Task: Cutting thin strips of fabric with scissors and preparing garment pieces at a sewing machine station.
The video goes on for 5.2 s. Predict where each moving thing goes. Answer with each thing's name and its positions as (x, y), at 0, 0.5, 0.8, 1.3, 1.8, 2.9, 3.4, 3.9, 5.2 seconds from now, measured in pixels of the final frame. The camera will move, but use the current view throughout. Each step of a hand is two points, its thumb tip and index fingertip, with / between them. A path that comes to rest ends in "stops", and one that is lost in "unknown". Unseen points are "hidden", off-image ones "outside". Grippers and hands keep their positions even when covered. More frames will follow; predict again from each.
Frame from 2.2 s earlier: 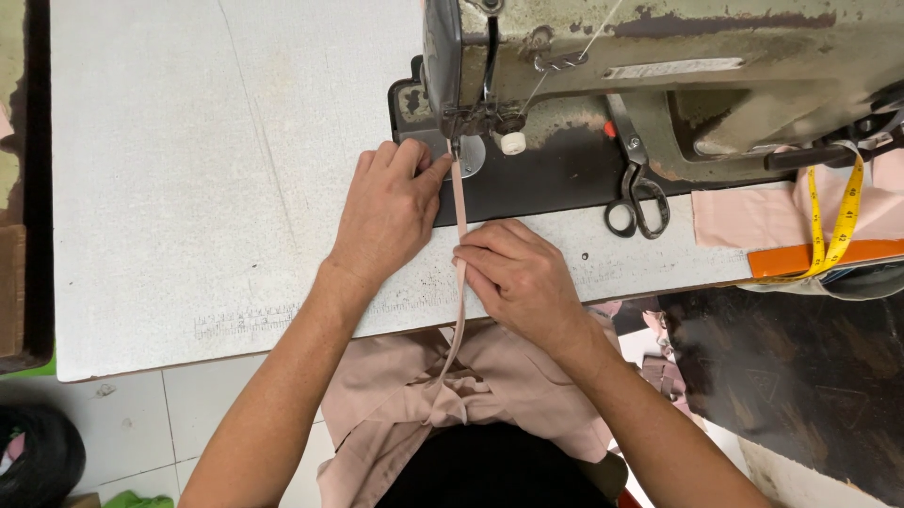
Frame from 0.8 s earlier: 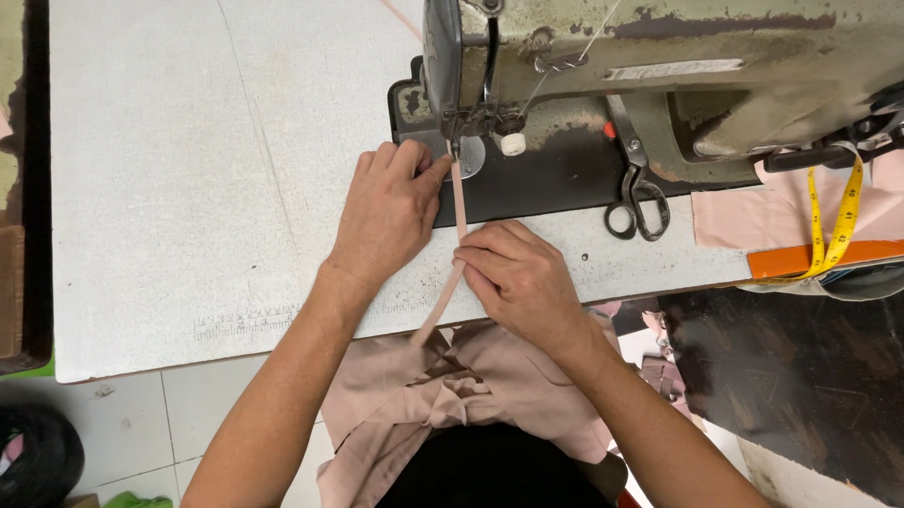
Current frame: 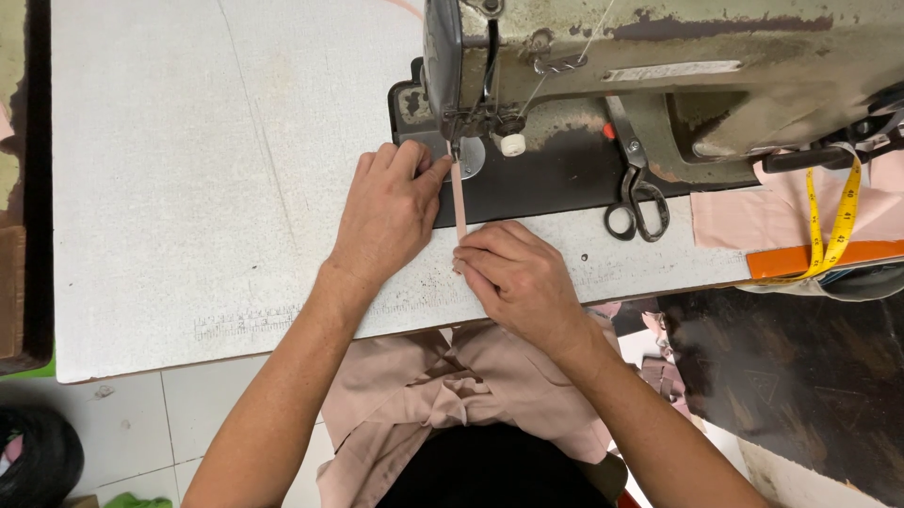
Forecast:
large metal scissors: (634, 161) (634, 161) (634, 161) (634, 161) (634, 161) (634, 161) (651, 164) (495, 346) (581, 359)
long thin pink fabric strip: (458, 200) (457, 192) (456, 184) (454, 175) (452, 158) hidden (312, 115) (261, 160) (343, 330)
left hand: (438, 181)/(450, 164) (437, 181)/(450, 164) (437, 183)/(449, 164) (437, 184)/(449, 164) (437, 187)/(449, 165) (450, 131)/(453, 129) (368, 171)/(363, 172) (345, 221)/(348, 225) (509, 249)/(515, 247)
right hand: (461, 255)/(454, 259) (460, 251)/(454, 244) (455, 247)/(453, 228) (449, 237)/(453, 204) (447, 222)/(453, 182) outside (635, 224)/(639, 186) (523, 375)/(518, 391) (574, 408)/(602, 432)

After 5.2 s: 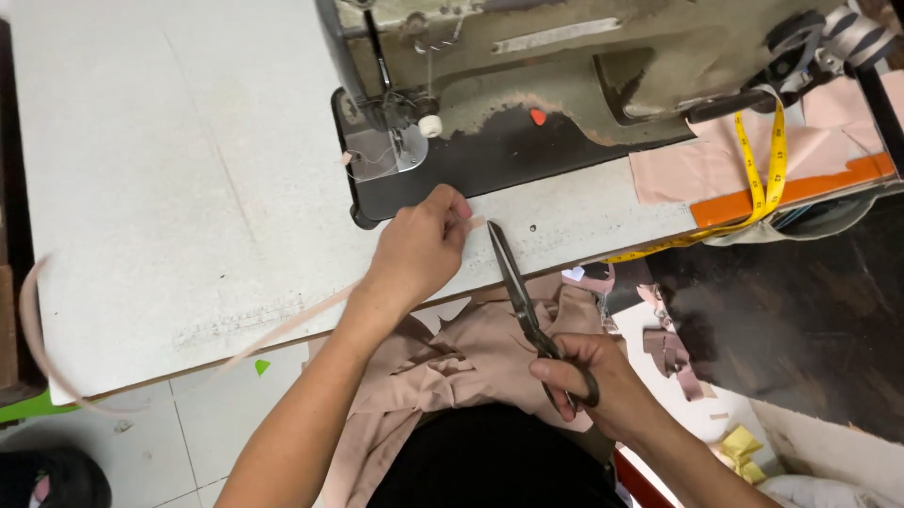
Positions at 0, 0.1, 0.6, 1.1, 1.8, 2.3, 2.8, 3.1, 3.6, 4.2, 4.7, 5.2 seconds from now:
large metal scissors: (525, 315) (520, 312) (510, 313) (434, 316) (444, 312) (529, 326) (510, 331) (509, 331) (478, 345) (516, 329) (509, 327) (507, 325)
long thin pink fabric strip: (304, 317) (299, 326) (401, 251) (395, 253) (391, 253) (465, 236) (432, 247) (406, 249) (436, 260) (458, 233) (463, 228) (417, 246)
short pink fabric strip: hidden hidden hidden hidden hidden hidden hidden hidden (487, 238) (517, 149) stops
left hand: (454, 224)/(461, 221) (463, 220)/(462, 222) (384, 259)/(386, 275) (383, 262)/(395, 261) (377, 263)/(392, 257) (452, 241)/(454, 254) (410, 259)/(407, 248) (379, 254)/(378, 245) (428, 264)/(433, 270) (460, 235)/(464, 224) (465, 230)/(458, 223) (391, 256)/(390, 249)
right hand: (532, 365)/(563, 385) (527, 365)/(553, 381) (522, 352)/(541, 375) (428, 365)/(454, 377) (432, 356)/(467, 369) (537, 374)/(560, 394) (531, 356)/(546, 390) (538, 355)/(549, 389) (477, 403)/(500, 407) (519, 375)/(550, 399) (520, 355)/(540, 388) (520, 356)/(540, 385)

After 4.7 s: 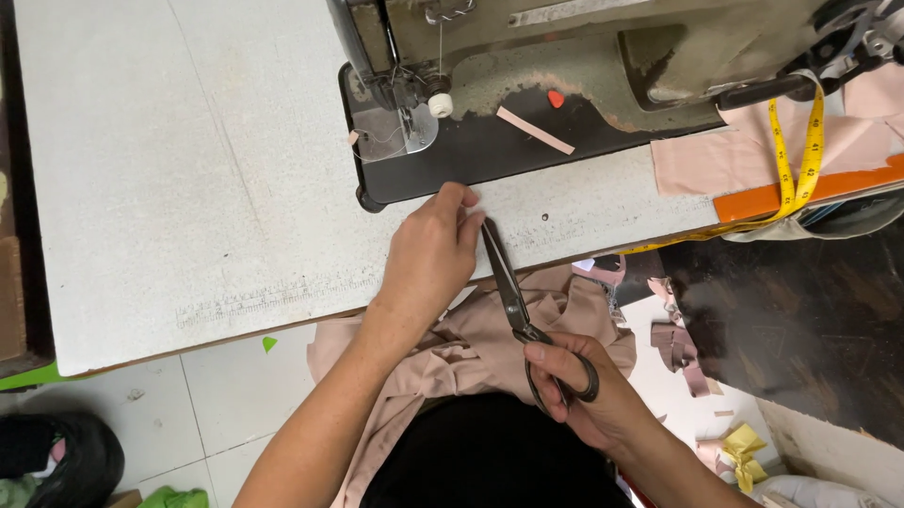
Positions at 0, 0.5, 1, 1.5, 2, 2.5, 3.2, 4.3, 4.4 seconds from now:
large metal scissors: (518, 317) (518, 316) (509, 334) (535, 283) (523, 313) (521, 312) (491, 328) (523, 314) (521, 311)
long thin pink fabric strip: (475, 213) (427, 230) (422, 229) (482, 220) (475, 213) (434, 234) (445, 247) (465, 222) (440, 230)
short pink fabric strip: hidden hidden hidden (551, 184) (577, 152) stops
short pink fabric strip: hidden hidden hidden hidden hidden hidden (499, 223) (516, 127) (516, 127)
left hand: (477, 215)/(470, 207) (400, 239)/(399, 233) (400, 243)/(403, 244) (478, 226)/(483, 225) (468, 222)/(472, 211) (404, 247)/(405, 241) (442, 250)/(447, 256) (452, 231)/(448, 225) (414, 244)/(413, 240)
right hand: (528, 346)/(547, 381) (528, 347)/(547, 378) (514, 386)/(527, 399) (523, 331)/(553, 348) (532, 348)/(555, 374) (530, 346)/(557, 378) (487, 390)/(520, 393) (533, 342)/(556, 375) (534, 343)/(556, 374)

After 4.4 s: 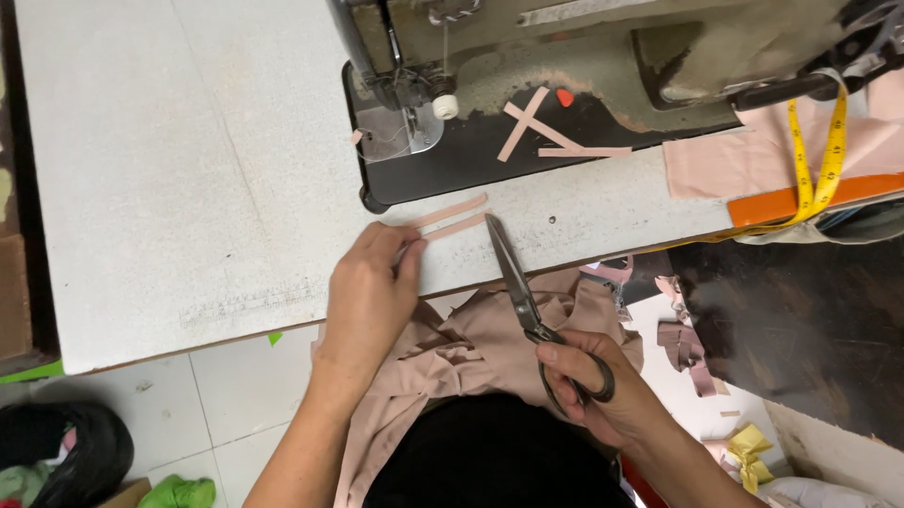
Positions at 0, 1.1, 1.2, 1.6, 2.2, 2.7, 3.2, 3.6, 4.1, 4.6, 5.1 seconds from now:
large metal scissors: (528, 313) (532, 290) (553, 280) (527, 314) (529, 313) (497, 342) (597, 266) (755, 276) (630, 217) (604, 124) (617, 115)
long thin pink fabric strip: (446, 230) (487, 229) (484, 222) (483, 212) (437, 232) (446, 237) hidden hidden hidden hidden hidden
short pink fabric strip: (449, 212) (449, 212) (449, 212) (449, 212) (449, 212) (449, 212) (449, 212) (449, 212) (559, 147) hidden hidden
short pink fabric strip: (585, 151) (585, 151) (585, 151) (585, 151) (585, 151) (585, 151) (585, 151) (585, 151) (602, 138) (606, 93) hidden
short pink fabric strip: hidden (553, 183) (553, 163) (548, 168) (548, 168) (548, 168) (548, 168) (548, 168) (589, 134) hidden hidden
short pink fabric strip: hidden hidden hidden hidden hidden hidden (540, 165) (557, 164) (584, 121) hidden hidden
tiny pink fabric scrap: (356, 137) (356, 137) (356, 137) (356, 137) (356, 137) (356, 137) (356, 137) (356, 137) (356, 137) (361, 168) (366, 201)
left hand: (419, 244)/(418, 240) (486, 232)/(490, 238) (478, 225)/(488, 217) (481, 217)/(479, 213) (400, 246)/(403, 239) (422, 253)/(425, 257) (527, 237)/(534, 234) (617, 296)/(628, 261) (561, 175)/(558, 174) (367, 59)/(367, 77) (363, 208)/(374, 199)
right hand: (541, 347)/(563, 379) (521, 344)/(564, 367) (536, 335)/(580, 367) (533, 354)/(561, 378) (534, 353)/(561, 383) (496, 404)/(518, 411) (579, 330)/(611, 349) (726, 341)/(798, 386) (614, 272)/(679, 296) (601, 189)/(613, 183) (627, 324)/(612, 299)

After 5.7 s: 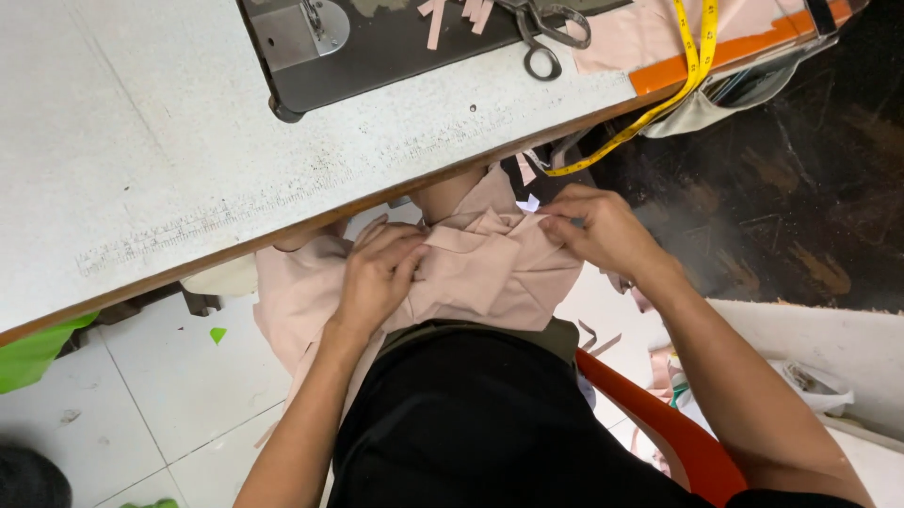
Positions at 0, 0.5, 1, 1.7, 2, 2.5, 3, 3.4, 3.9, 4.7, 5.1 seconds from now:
wide pink fabric band: (459, 251) (410, 271) (429, 257) (279, 152) (291, 156) (257, 139) (325, 125) (337, 119) (336, 98) stops
wide pink fabric band: (636, 34) (636, 34) (636, 34) (636, 34) (636, 34) (636, 34) (636, 34) (636, 34) (636, 34) (589, 66) (417, 168)
pink garment: (431, 289) (374, 268) stops
left hand: (428, 245)/(428, 243) (367, 236)/(378, 234) (369, 276)/(363, 281) (183, 44)/outside outside (251, 107)/(206, 51) (347, 119)/(308, 65) (346, 100)/(307, 47) (302, 138)/(258, 99) (508, 155)/(500, 103) (417, 188)/(409, 215)
right hand: (540, 222)/(533, 216) (513, 248)/(499, 190) (481, 234)/(478, 223) (362, 224)/(360, 220) (382, 267)/(382, 265) (419, 277)/(423, 265) (342, 13)/(345, 5) (354, 51)/(348, 15) (787, 9)/outside outside (429, 104)/(392, 86)

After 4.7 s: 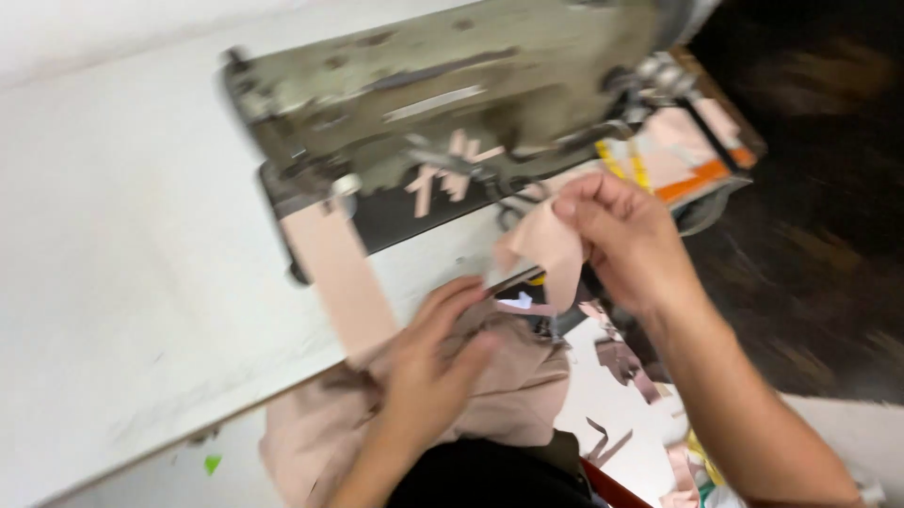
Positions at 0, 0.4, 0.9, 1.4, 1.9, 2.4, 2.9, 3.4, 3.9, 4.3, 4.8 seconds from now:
wide pink fabric band: (343, 282) (343, 282) (343, 282) (343, 282) (343, 282) (343, 282) (343, 282) (335, 291) (354, 306) (355, 304) (349, 295)
wide pink fabric band: (548, 243) (415, 336) (350, 296) (354, 302) (365, 316) (347, 303) (353, 292) (335, 310) (353, 324) (351, 322) (342, 303)
left hand: (489, 335)/(478, 291) (415, 374)/(409, 392) (307, 252)/(315, 235) (303, 286)/(286, 229) (341, 338)/(331, 385) (309, 270)/(275, 224) (316, 234)/(284, 181) (301, 262)/(290, 247) (316, 253)/(309, 247) (314, 247)/(294, 259) (313, 234)/(296, 240)
right hand: (560, 206)/(563, 205) (421, 308)/(392, 285) (367, 353)/(366, 349) (387, 357)/(386, 365) (354, 395)/(352, 341) (366, 354)/(360, 352) (396, 364)/(398, 348) (354, 403)/(362, 376) (358, 382)/(360, 389) (370, 395)/(363, 384) (387, 379)/(391, 371)

